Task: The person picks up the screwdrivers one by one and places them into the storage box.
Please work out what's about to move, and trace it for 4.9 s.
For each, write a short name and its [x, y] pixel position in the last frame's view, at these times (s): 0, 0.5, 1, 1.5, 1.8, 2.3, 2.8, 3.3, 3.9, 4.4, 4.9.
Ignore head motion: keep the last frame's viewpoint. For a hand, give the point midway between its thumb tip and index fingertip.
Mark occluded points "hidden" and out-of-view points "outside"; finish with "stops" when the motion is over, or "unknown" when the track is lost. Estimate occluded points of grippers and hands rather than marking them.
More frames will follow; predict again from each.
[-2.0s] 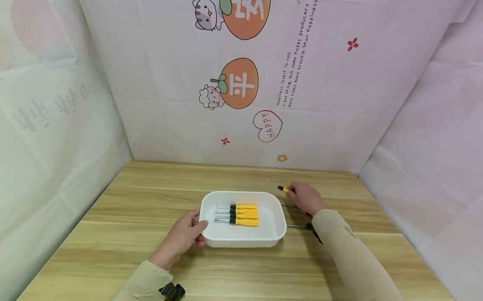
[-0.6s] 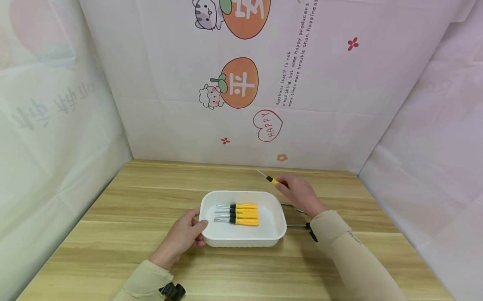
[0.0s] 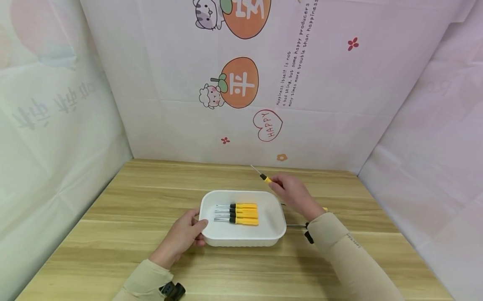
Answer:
small yellow screwdriver with black collar: [266, 179] [261, 182] [255, 188] [252, 196] [249, 199] [243, 208] [239, 215] [237, 218] stops
right hand: [274, 185] [270, 188] [264, 194] [261, 198] [259, 201] [255, 208] [251, 214] [248, 217] [249, 220] [250, 222] [252, 225]

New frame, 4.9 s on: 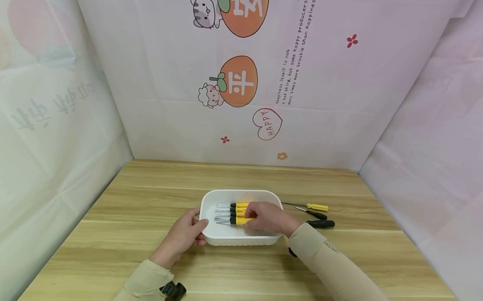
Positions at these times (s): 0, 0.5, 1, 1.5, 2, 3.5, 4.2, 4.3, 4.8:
right hand: [252, 224] [253, 225] [254, 227] [254, 226] [253, 226] [251, 218] [252, 207] [253, 206] [260, 199]

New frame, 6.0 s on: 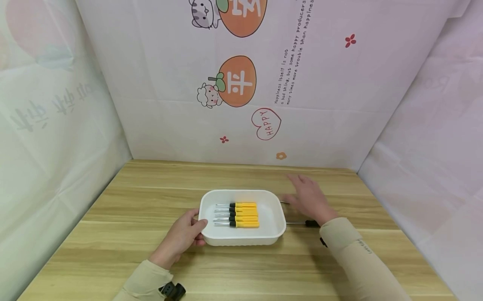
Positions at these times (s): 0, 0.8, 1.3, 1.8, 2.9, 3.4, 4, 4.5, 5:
long yellow-handled screwdriver: [306, 205] [306, 205] [306, 205] [306, 205] [306, 205] [306, 204] [306, 203] [306, 203] [306, 195]
right hand: [290, 185] [306, 187] [310, 192] [312, 196] [311, 201] [313, 202] [315, 206] [316, 205] [315, 198]

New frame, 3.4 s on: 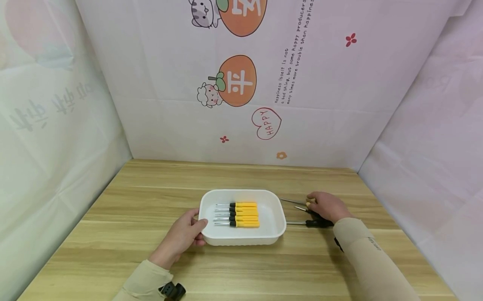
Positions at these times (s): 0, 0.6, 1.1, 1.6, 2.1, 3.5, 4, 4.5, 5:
long yellow-handled screwdriver: [306, 204] [306, 203] [306, 203] [306, 195] [303, 189] [290, 184] [283, 184] [276, 186] [268, 190]
right hand: [313, 202] [316, 206] [316, 205] [316, 198] [311, 190] [296, 187] [291, 188] [284, 190] [278, 193]

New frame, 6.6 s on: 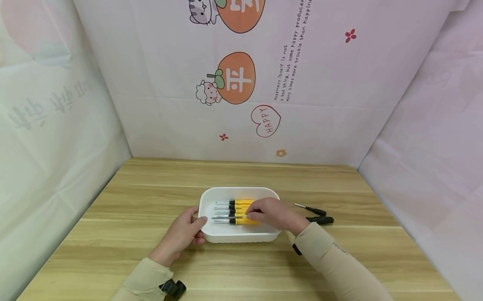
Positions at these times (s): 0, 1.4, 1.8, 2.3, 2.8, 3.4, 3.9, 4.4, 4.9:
long yellow-handled screwdriver: [242, 217] [236, 225] stops
right hand: [253, 218] [247, 227] [249, 227] [250, 227] [250, 227] [250, 227] [249, 219] [255, 206] [269, 195]

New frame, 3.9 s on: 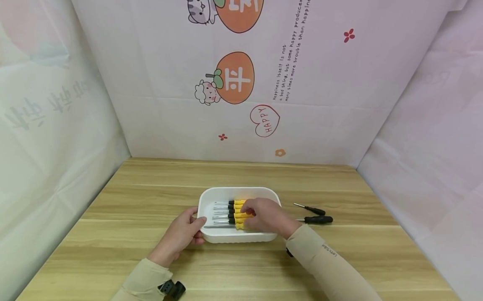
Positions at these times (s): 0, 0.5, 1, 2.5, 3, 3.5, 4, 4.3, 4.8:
right hand: [249, 219] [254, 206] [268, 195] [309, 199] [313, 206] [313, 214] [314, 219] [315, 221] [317, 224]

